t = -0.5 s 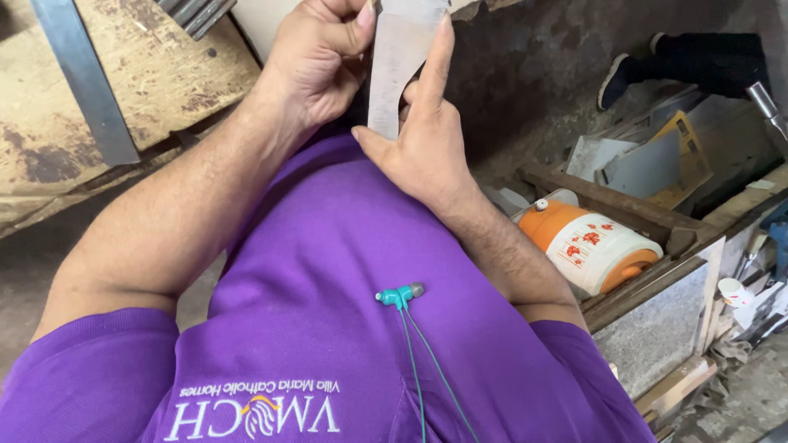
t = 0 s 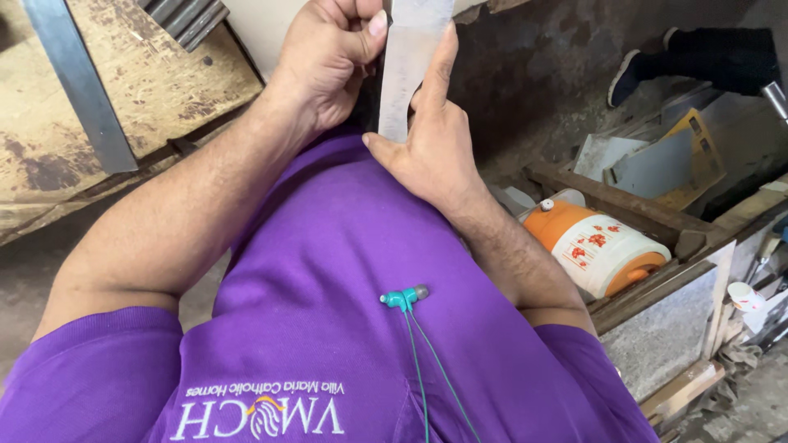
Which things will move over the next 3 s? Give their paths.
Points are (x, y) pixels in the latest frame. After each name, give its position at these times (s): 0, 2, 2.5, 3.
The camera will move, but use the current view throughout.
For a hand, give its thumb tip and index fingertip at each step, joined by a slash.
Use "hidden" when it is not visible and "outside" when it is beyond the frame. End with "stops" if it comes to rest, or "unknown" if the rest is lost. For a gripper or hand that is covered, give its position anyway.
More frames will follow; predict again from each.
long steel shear lever handle: hidden (634, 144) (646, 123) (733, 93)
right hand: (371, 131)/(459, 28) (677, 212)/(693, 219) (669, 200)/(698, 210) (466, 74)/(492, 38)

